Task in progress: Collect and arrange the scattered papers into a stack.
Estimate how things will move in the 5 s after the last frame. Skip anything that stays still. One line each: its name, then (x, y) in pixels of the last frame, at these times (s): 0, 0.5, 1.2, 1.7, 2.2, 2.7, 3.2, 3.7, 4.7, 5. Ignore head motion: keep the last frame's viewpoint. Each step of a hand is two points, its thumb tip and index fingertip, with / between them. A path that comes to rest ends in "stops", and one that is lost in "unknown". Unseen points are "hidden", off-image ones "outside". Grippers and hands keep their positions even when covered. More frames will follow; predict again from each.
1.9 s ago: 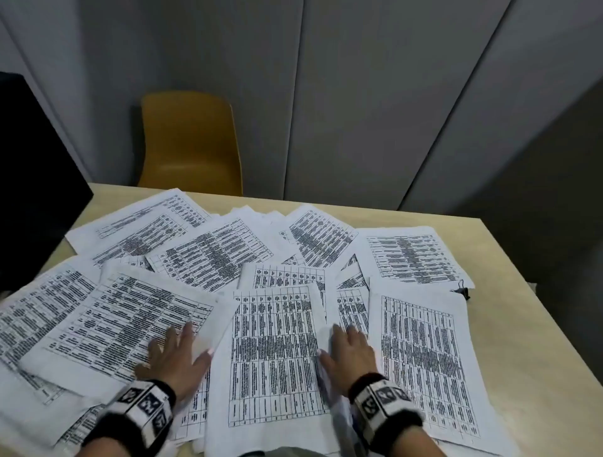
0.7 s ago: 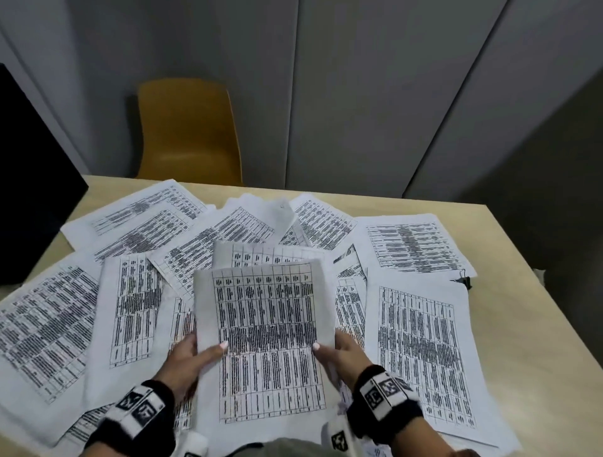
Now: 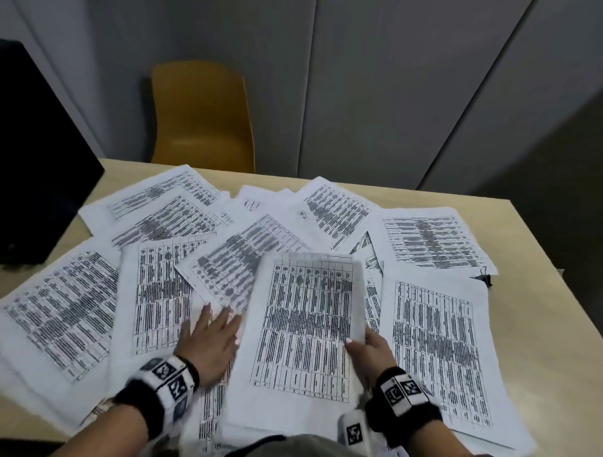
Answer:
stack of printed papers: (303, 328) (307, 330) (303, 331) (298, 339) (300, 334) (298, 338) (303, 338) (301, 338) (287, 328) (286, 328)
printed paper sheet: (240, 259) (245, 281) (240, 287) hidden hidden hidden hidden hidden hidden hidden
printed paper sheet: (165, 294) (165, 294) (165, 294) (176, 307) (181, 339) hidden hidden hidden hidden hidden
printed paper sheet: (64, 316) (64, 316) (64, 316) (64, 316) (64, 316) (81, 326) (158, 326) (121, 282) hidden hidden
printed paper sheet: (165, 223) (165, 223) (165, 223) (165, 223) (165, 223) (165, 223) (165, 223) (163, 232) (161, 244) (168, 268)
left hand: (238, 338)/(239, 310) (208, 297)/(195, 294) (232, 313)/(203, 315) (170, 325)/(137, 312) (208, 356)/(206, 340) (161, 349)/(126, 329) (159, 354)/(113, 322) (103, 300)/(113, 287) (186, 318)/(164, 296) (191, 325)/(189, 307)
right hand: (346, 344)/(343, 334) (342, 348)/(345, 342) (337, 354)/(343, 345) (333, 358)/(339, 350) (335, 358)/(344, 351) (331, 359)/(340, 355) (333, 359)/(341, 354) (332, 360)/(340, 355) stops

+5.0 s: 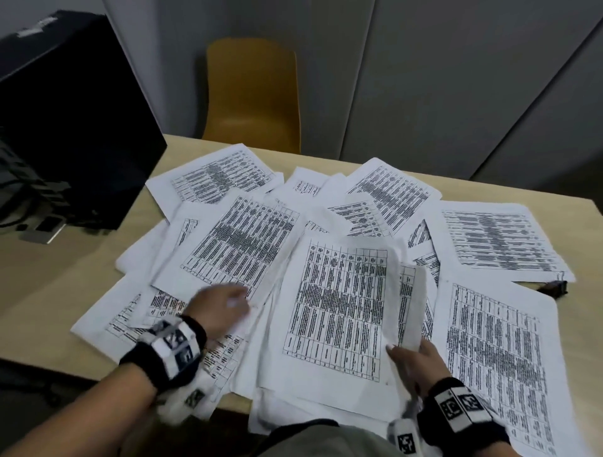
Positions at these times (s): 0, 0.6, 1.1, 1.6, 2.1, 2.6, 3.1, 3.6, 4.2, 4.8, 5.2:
stack of printed papers: (337, 313) (340, 309) (339, 308) (339, 309) (344, 310) (336, 304) (342, 305) (334, 316) (333, 316) (320, 360) (340, 330)
printed paper sheet: (240, 243) (253, 243) (227, 253) (233, 255) (255, 212) hidden hidden hidden hidden hidden hidden
printed paper sheet: (358, 218) (358, 218) (358, 218) (358, 218) (358, 218) (358, 218) (358, 218) (358, 218) (379, 201) (367, 308) hidden
left hand: (251, 300)/(248, 282) (218, 250)/(198, 249) (186, 276)/(155, 277) (196, 294)/(198, 281) (213, 267)/(211, 249) (292, 326)/(281, 308) (299, 324)/(298, 311) (292, 335)/(290, 324) (294, 328)/(288, 319) (288, 300)/(286, 306) (294, 333)/(290, 323)
right hand: (387, 352)/(392, 350) (388, 350)/(391, 345) (388, 349)/(392, 344) (389, 348)/(391, 344) (389, 350)/(390, 346) (385, 350)/(390, 344) (396, 347)/(396, 341) (417, 251)/(417, 255) (431, 215)/(427, 215) (435, 271)/(428, 268) (417, 287)/(422, 265)

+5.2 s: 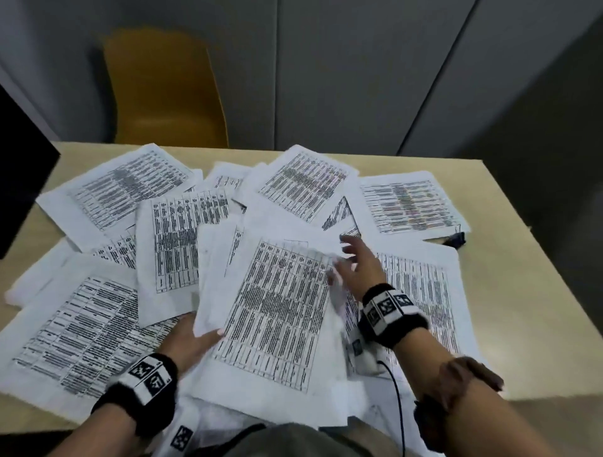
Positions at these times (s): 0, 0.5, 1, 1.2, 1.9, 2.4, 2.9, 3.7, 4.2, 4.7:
stack of printed papers: (273, 316) (267, 298) stops
printed paper sheet: (419, 297) (383, 308) (369, 310) (371, 313) (382, 318) (377, 291) (382, 310) (422, 314) (485, 200) (396, 153)
right hand: (337, 260)/(340, 239) (422, 313)/(463, 303) (385, 322)/(417, 315) (382, 329)/(425, 308) (409, 336)/(418, 335) (417, 297)/(422, 290) (427, 311)/(427, 308) (471, 335)/(473, 335) (506, 240)/(516, 238) (411, 200)/(422, 202)

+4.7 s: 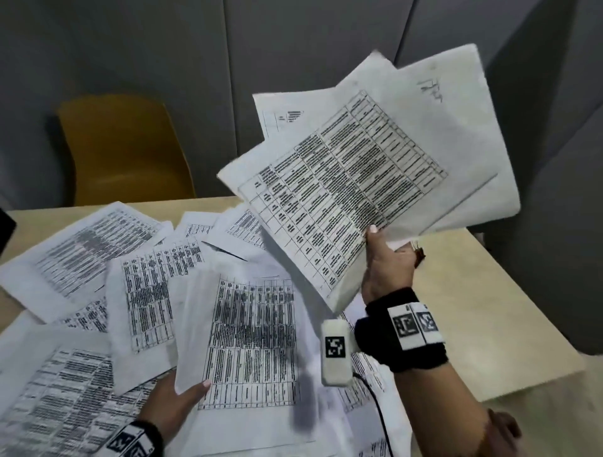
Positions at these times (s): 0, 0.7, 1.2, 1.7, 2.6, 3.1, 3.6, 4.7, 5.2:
stack of printed papers: (250, 344) (243, 353) (271, 359) (269, 371) (270, 371) (264, 369) (267, 376) (250, 363) (250, 361)
printed paper sheet: (344, 193) (301, 312) (290, 359) hidden hidden hidden hidden hidden hidden
printed paper sheet: hidden (312, 244) (312, 244) (312, 244) (312, 244) (312, 244) (312, 244) (340, 263) (330, 274)
left hand: (214, 385)/(207, 373) (218, 393)/(208, 376) (189, 357)/(194, 357) (205, 383)/(201, 367) (206, 385)/(203, 370) (200, 383)/(196, 369) (202, 387)/(197, 371) (194, 377)/(184, 378) (193, 380)/(182, 378)
right hand: (366, 228)/(375, 229) (344, 314)/(349, 295) (333, 331)/(329, 332) (377, 323)/(394, 314) (344, 324)/(361, 312) (367, 337)/(370, 325) (388, 278)/(400, 287) (363, 342)/(358, 348) (350, 324)/(373, 313)

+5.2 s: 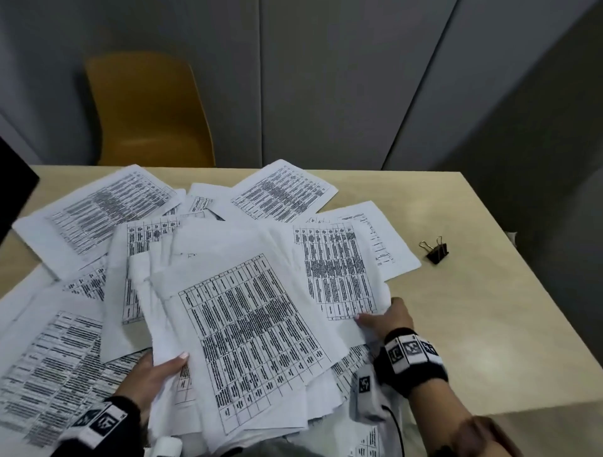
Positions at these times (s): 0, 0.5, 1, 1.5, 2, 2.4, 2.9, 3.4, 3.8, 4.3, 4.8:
stack of printed papers: (250, 339) (257, 343) (260, 342) (234, 339) (246, 338) (249, 324) (251, 311) (236, 292) (239, 296) stops
printed paper sheet: (335, 269) (364, 259) (402, 196) (309, 212) (295, 240) (247, 266) (248, 289) hidden hidden hidden hidden
printed paper sheet: (377, 241) (377, 241) (377, 241) (377, 241) (377, 241) (377, 241) (377, 241) (336, 250) (334, 256) (325, 258) (339, 263)
left hand: (192, 351)/(183, 346) (195, 354)/(197, 345) (196, 354)/(192, 341) (203, 357)/(201, 348) (190, 330)/(194, 329) (199, 358)/(194, 337) (205, 342)/(196, 342) (189, 346)/(180, 348) (189, 346)/(177, 349) (189, 353)/(188, 349) (185, 354)/(187, 347)
right hand: (356, 316)/(383, 307) (410, 305)/(408, 296) (464, 255)/(456, 239) (348, 272)/(347, 269) (335, 292)/(336, 295) (320, 298)/(323, 294) (301, 357)/(311, 326) (341, 309)/(335, 291) (325, 299)/(371, 268) (320, 313)/(367, 264) (323, 317)/(341, 323)

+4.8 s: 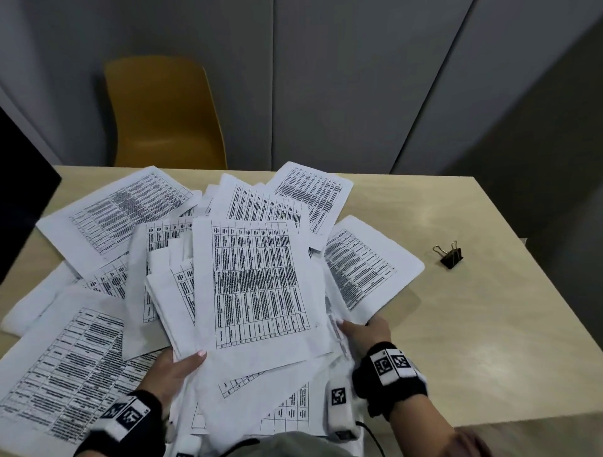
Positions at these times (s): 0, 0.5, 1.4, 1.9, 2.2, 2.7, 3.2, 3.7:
stack of printed papers: (256, 300) (261, 306) (265, 315) (273, 322) (262, 329) (275, 308) (297, 310) (320, 300)
printed paper sheet: (360, 267) (415, 218) (336, 247) (323, 274) (309, 279) (334, 274) (342, 282) (363, 287)
left hand: (203, 353)/(204, 347) (213, 350)/(206, 344) (217, 351)/(211, 345) (206, 339)/(204, 338) (216, 356)/(204, 343) (229, 343)/(224, 330) (175, 355)/(150, 331) (158, 322)/(111, 317)
right hand: (338, 320)/(356, 326) (436, 290)/(435, 294) (340, 303)/(338, 294) (344, 311)/(346, 322) (325, 316)/(327, 326) (315, 333)/(323, 322) (326, 338)/(337, 330) (340, 337)/(345, 329)

